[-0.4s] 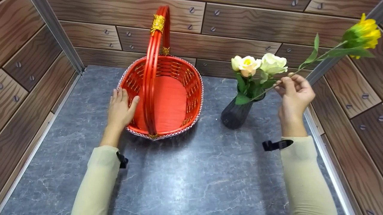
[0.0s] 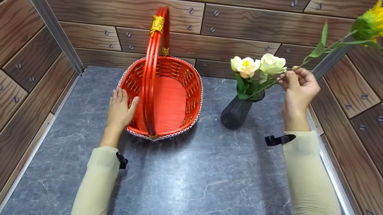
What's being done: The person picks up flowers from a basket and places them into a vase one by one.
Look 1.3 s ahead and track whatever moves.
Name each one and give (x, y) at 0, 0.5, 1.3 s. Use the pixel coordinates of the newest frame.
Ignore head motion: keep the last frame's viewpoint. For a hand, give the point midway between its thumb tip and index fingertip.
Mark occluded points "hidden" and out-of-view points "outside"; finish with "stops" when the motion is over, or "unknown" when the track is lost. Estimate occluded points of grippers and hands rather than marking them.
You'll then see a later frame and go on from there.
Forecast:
yellow sunflower with stem: (350, 36) (310, 43) (274, 69)
right hand: (291, 75) (272, 85) (263, 92)

